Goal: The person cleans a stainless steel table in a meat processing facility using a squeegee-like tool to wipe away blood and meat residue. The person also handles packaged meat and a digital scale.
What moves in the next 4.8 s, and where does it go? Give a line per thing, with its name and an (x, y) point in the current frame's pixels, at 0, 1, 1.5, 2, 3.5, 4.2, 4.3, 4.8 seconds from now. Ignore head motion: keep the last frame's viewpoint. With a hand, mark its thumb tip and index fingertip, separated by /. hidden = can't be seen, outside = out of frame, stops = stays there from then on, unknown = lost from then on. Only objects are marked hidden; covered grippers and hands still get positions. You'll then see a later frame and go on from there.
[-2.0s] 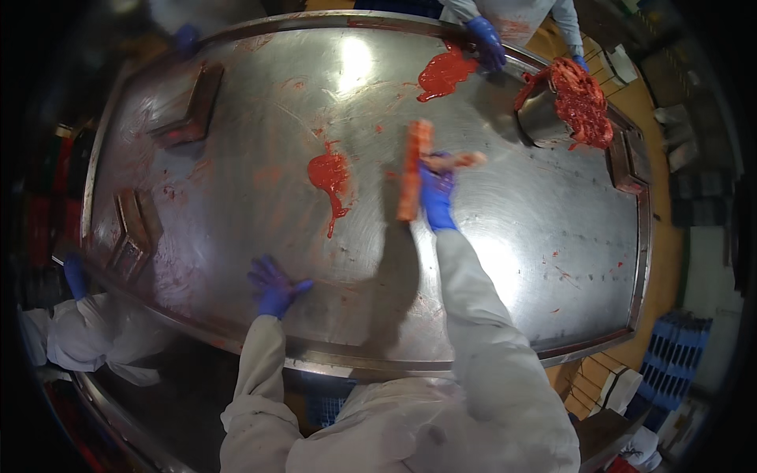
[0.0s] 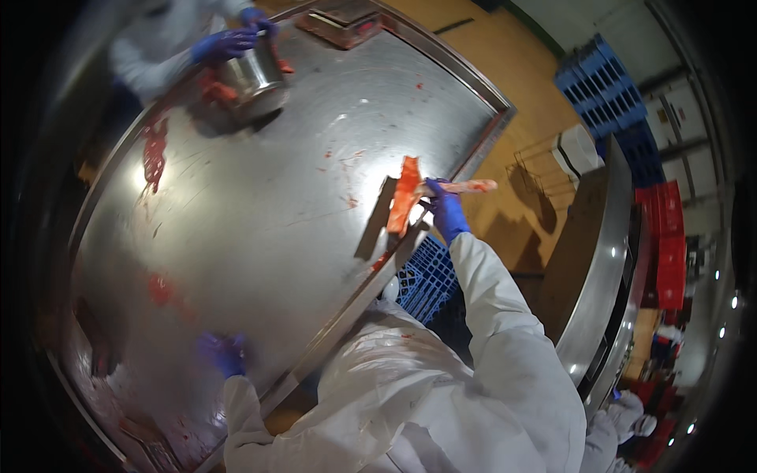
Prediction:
white hand squeegee: (414, 193) (533, 180) (542, 153) (534, 92) (433, 5) outside outside outside
left hand: (239, 337)/(202, 333) (316, 239)/(301, 229) (463, 108)/(452, 87) (515, 83)/(510, 72) (429, 10)/(427, 14) outside outside outside
right hand: (426, 182)/(426, 180) (546, 179)/(543, 182) (553, 153)/(550, 153) (541, 89)/(538, 90) (445, 1)/(437, 2) outside outside outside

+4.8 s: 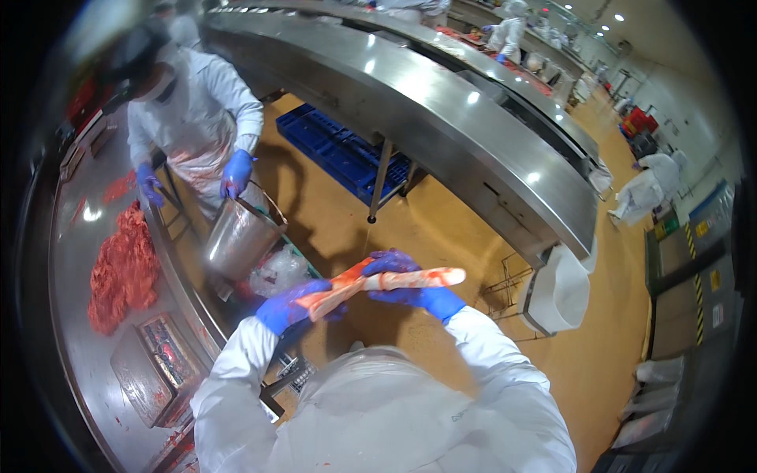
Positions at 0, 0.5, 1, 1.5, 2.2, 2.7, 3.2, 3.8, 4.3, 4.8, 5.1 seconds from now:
white hand squeegee: (352, 285) (360, 197) (322, 165) (301, 129) (253, 121) (166, 126) (115, 180) (120, 171) (105, 163) (111, 167) (116, 143)
left hand: (329, 293)/(343, 293) (313, 245)/(329, 252) (336, 361)/(344, 359) (327, 298)/(335, 298) (317, 208)/(323, 210) (304, 175)/(309, 177) (267, 159)/(269, 163) (189, 178)/(193, 183) (139, 170)/(143, 172) (133, 188)/(117, 207) (130, 186)/(114, 201)
right hand: (372, 296)/(368, 277) (360, 200)/(361, 196) (316, 164)/(318, 159) (294, 131)/(295, 128) (248, 122)/(250, 121) (167, 125)/(162, 134) (111, 183)/(109, 188) (120, 174)/(118, 177) (105, 163)/(104, 167) (109, 167)/(109, 170) (115, 143)/(115, 146)

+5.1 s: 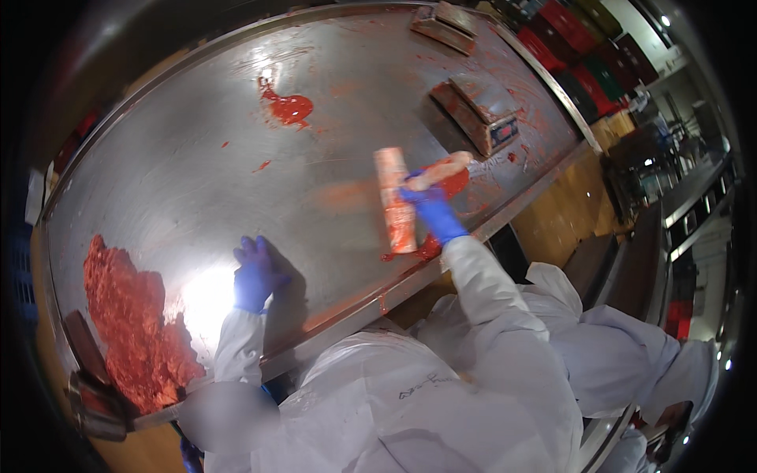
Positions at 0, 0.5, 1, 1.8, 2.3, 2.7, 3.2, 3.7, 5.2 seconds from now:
white hand squeegee: (403, 196) (432, 201) (426, 192) (431, 182) (431, 182) (431, 182) (431, 182) (431, 182) (509, 153)
digital scale with scissors on top: (477, 115) (477, 115) (477, 115) (477, 115) (477, 115) (478, 107) (481, 116) (335, 209) (306, 241)
left hand: (283, 279)/(257, 240) (275, 286)/(251, 241) (288, 272)/(264, 246) (428, 152)/(411, 134) (466, 145)/(449, 134) (471, 112)/(453, 111) (464, 133)/(435, 129) (283, 252)/(270, 253) (396, 259)/(380, 260)
right hand: (400, 194)/(403, 186) (425, 197)/(428, 187) (421, 186)/(415, 181) (521, 175)/(518, 167) (530, 150)/(524, 144) (501, 91)/(496, 89) (513, 87)/(501, 90) (381, 162)/(361, 162) (499, 138)/(504, 140)

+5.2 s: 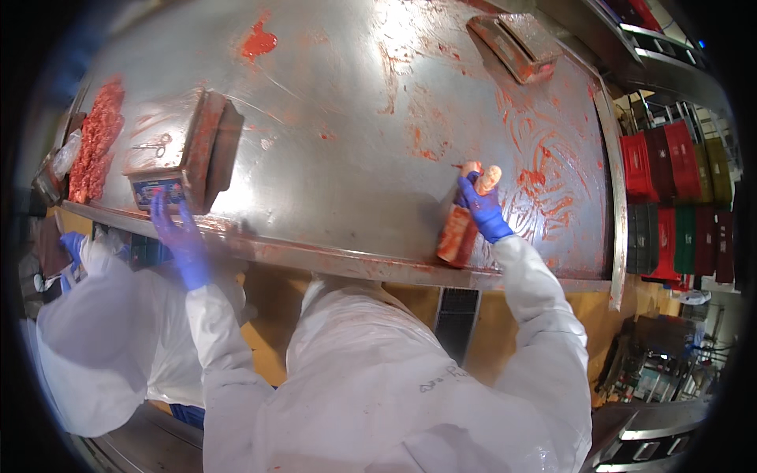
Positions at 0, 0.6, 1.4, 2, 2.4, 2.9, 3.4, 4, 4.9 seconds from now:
white hand squeegee: (465, 209) (256, 128) (281, 90) (240, 55) (394, 90) (272, 80) (359, 74) (289, 75) (247, 69)
left hand: (182, 200)/(165, 189) (192, 209)/(194, 198) (194, 215)/(194, 204) (237, 222)/(244, 205) (255, 204)/(253, 165) (253, 214)/(251, 163) (254, 215)/(253, 165) (249, 217)/(241, 172) (247, 212)/(242, 167)
right hand: (457, 179)/(461, 186) (270, 93)/(275, 98) (281, 70)/(285, 74) (239, 46)/(246, 40) (393, 72)/(410, 70) (272, 76)/(282, 64) (361, 65)/(371, 64) (290, 66)/(299, 59) (244, 65)/(252, 53)

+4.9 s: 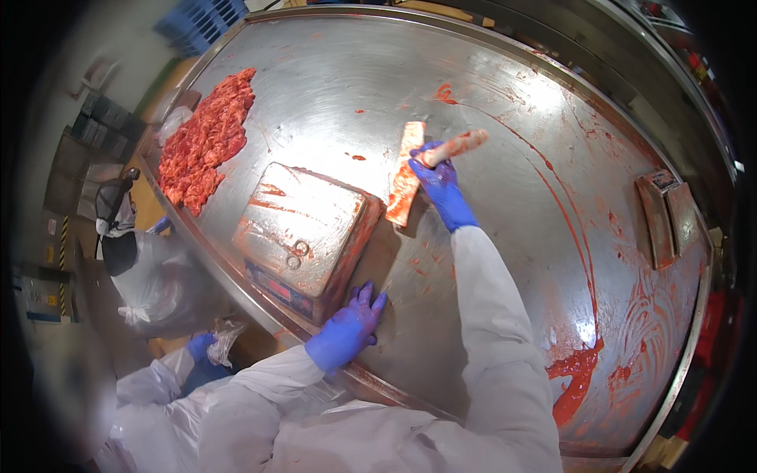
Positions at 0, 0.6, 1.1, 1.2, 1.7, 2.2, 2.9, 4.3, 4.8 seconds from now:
white hand squeegee: (414, 169) (554, 177) (537, 358) (469, 343) (561, 403) (524, 381) (636, 409) (648, 407) (617, 379)
left hand: (371, 340)/(381, 296) (365, 336)/(380, 297) (368, 327)/(386, 296) (365, 325)/(386, 295) (367, 314)/(380, 302) (359, 320)/(376, 296) (413, 358)/(410, 335) (418, 361)/(410, 345) (406, 360)/(403, 344)
right hand: (412, 161)/(423, 149) (561, 164)/(579, 166) (540, 355)/(550, 349) (466, 345)/(474, 329) (565, 394)/(575, 392) (517, 378)/(529, 371) (660, 412)/(655, 410) (651, 399)/(650, 398) (604, 375)/(600, 379)

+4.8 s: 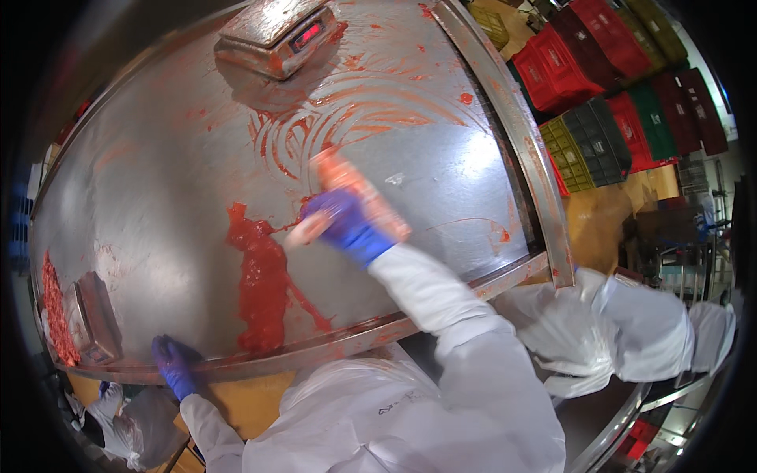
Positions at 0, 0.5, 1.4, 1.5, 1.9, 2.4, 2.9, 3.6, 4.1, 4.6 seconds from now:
white hand squeegee: (351, 199) (490, 135) (466, 95) (437, 78) (278, 228) (435, 164) (516, 198) (451, 234) (603, 348) (598, 312)
long stainless steel bar: (520, 124) (520, 124) (520, 124) (520, 124) (520, 124) (520, 124) (520, 124) (520, 124) (520, 124) (513, 156)
left hand: (167, 347)/(157, 338) (192, 329)/(164, 313) (205, 292)/(167, 265) (204, 292)/(167, 263) (207, 284)/(168, 257) (201, 282)/(168, 255) (202, 278)/(170, 250) (222, 244)/(201, 210) (467, 250)/(471, 212) (523, 211)/(525, 181)
right hand: (310, 216)/(319, 222) (465, 124)/(472, 126) (433, 74)/(439, 80) (404, 66)/(411, 71) (258, 225)/(260, 222) (418, 156)/(421, 150) (494, 177)/(497, 179) (507, 201)/(502, 216) (616, 362)/(612, 354) (607, 322)/(604, 312)

